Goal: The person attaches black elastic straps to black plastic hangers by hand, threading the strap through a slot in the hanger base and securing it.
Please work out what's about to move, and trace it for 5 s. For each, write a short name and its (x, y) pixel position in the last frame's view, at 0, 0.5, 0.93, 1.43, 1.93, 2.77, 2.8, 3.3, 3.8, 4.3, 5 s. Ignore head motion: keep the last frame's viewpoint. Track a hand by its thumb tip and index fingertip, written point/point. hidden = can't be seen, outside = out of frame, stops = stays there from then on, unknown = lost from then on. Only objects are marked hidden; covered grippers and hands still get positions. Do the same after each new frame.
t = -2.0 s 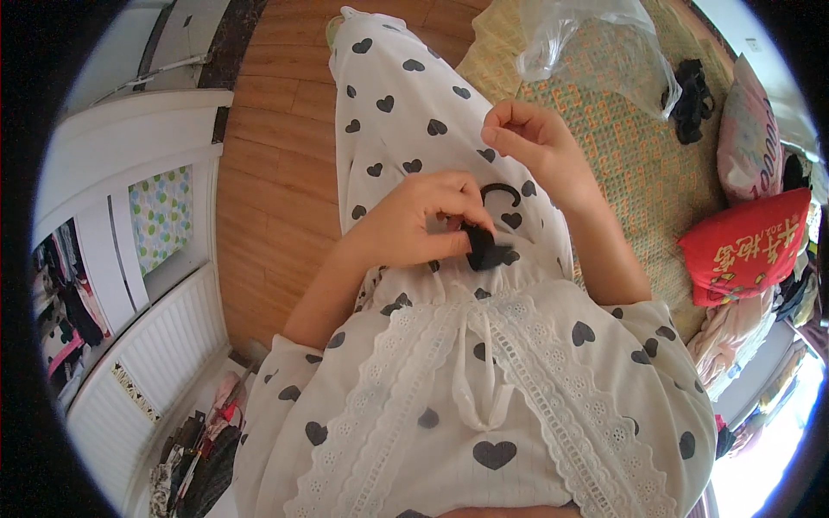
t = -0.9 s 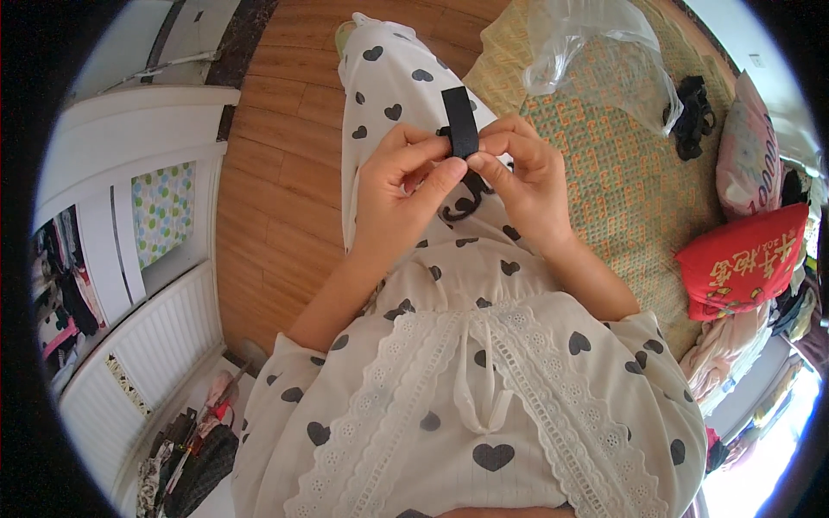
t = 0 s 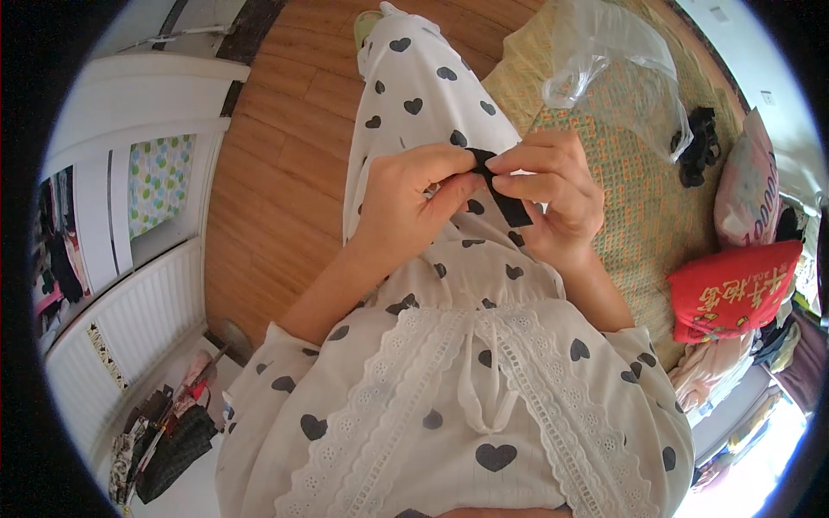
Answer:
black double-hook hanger with strap: (484, 172) (481, 166) (480, 166) (480, 166) (476, 166) (462, 168) (461, 169) (466, 165) (490, 168) (480, 149) (470, 145)
left hand: (475, 179)/(473, 171) (467, 172)/(471, 158) (462, 172)/(470, 155) (470, 179)/(481, 159) (475, 183)/(476, 167) (459, 201)/(473, 193) (459, 205)/(473, 198) (455, 214)/(471, 215) (473, 218)/(490, 216) (474, 204)/(484, 202) (460, 202)/(471, 201)
right hand: (503, 190)/(501, 179) (502, 194)/(500, 184) (507, 193)/(505, 190) (494, 186)/(506, 181) (500, 180)/(504, 169) (495, 188)/(499, 194) (495, 190)/(499, 197) (491, 197)/(490, 194) (532, 146)/(521, 147) (493, 189)/(496, 186) (499, 123)/(476, 155)

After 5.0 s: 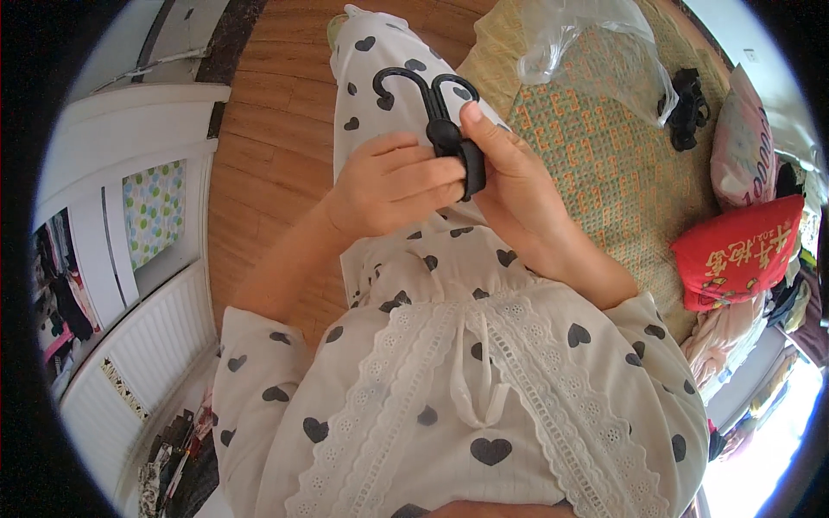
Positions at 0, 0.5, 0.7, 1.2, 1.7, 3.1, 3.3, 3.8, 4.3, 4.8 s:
black double-hook hanger with strap: (443, 132) (410, 116) (421, 93) (432, 114) (423, 112) (432, 128) (431, 133) (440, 124) (450, 151) (436, 148)
left hand: (442, 191)/(451, 189) (428, 168)/(431, 159) (424, 163)/(415, 148) (422, 152)/(420, 159) (410, 142)/(416, 157) (391, 133)/(421, 149) (389, 132)/(415, 154) (405, 137)/(430, 149) (399, 137)/(419, 154) (385, 133)/(403, 153)
right hand: (468, 106)/(449, 142) (450, 130)/(438, 137) (441, 149)/(439, 135) (441, 159)/(443, 146) (440, 149)/(445, 147) (428, 175)/(440, 163) (427, 179)/(439, 166) (442, 174)/(443, 153) (466, 152)/(467, 132) (450, 164)/(450, 142)

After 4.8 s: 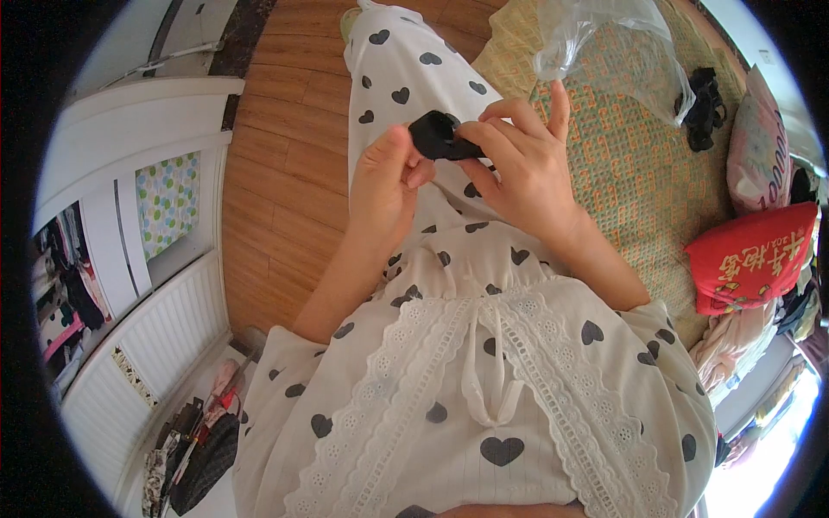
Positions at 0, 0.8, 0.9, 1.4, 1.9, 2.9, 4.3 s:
black double-hook hanger with strap: (453, 142) (460, 157) (458, 159) (450, 153) (454, 155) (455, 154) (465, 203)
left hand: (402, 126)/(420, 147) (414, 133)/(426, 87) (413, 141)/(443, 104) (414, 126)/(441, 109) (416, 134)/(444, 109) (427, 142)/(439, 116) (434, 206)/(460, 179)
right hand: (467, 159)/(468, 137) (456, 186)/(459, 154) (457, 188)/(459, 156) (442, 179)/(448, 161) (446, 183)/(452, 156) (444, 175)/(457, 155) (454, 206)/(452, 202)

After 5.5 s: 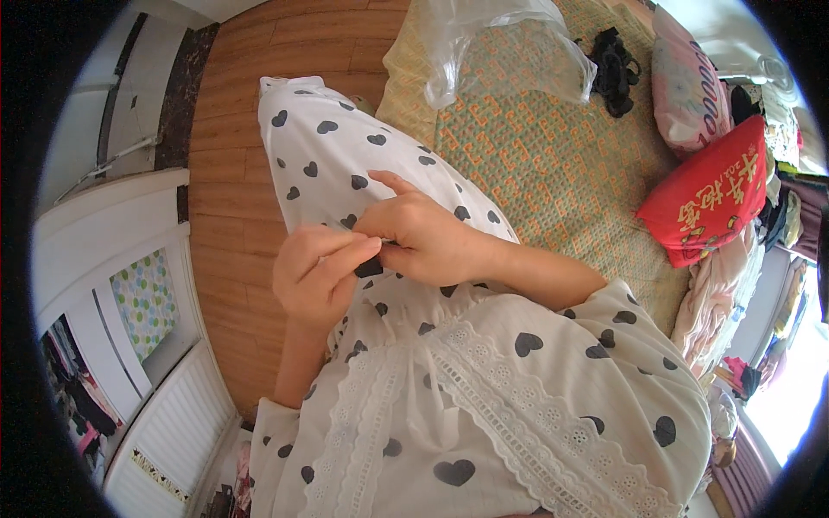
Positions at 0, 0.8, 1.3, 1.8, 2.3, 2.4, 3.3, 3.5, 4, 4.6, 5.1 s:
black double-hook hanger with strap: (374, 258) (370, 253) (429, 201) (509, 33) stops
bunch of black plastic hangers: (613, 71) (613, 71) (613, 71) (613, 71) (613, 71) (613, 71) (613, 71) (613, 71) (604, 63) (621, 60) (654, 76)
left hand: (349, 252)/(371, 243) (362, 261)/(372, 261) (369, 205)/(380, 188) outside (604, 501)/(658, 452) (655, 489)/(721, 418) (645, 448)/(636, 430) (666, 383)/(655, 369) (614, 345)/(610, 331) (409, 296)/(435, 258) (447, 147)/(425, 99)
right hand: (386, 249)/(364, 252) (380, 253)/(370, 257) (445, 201)/(422, 200) (513, 51)/(502, 44) (540, 107)/(545, 96) (596, 97)/(609, 89) (575, 41)/(627, 49) (585, 41)/(606, 46) (594, 63)/(612, 77) (602, 78)/(612, 76) (642, 98)/(642, 91)

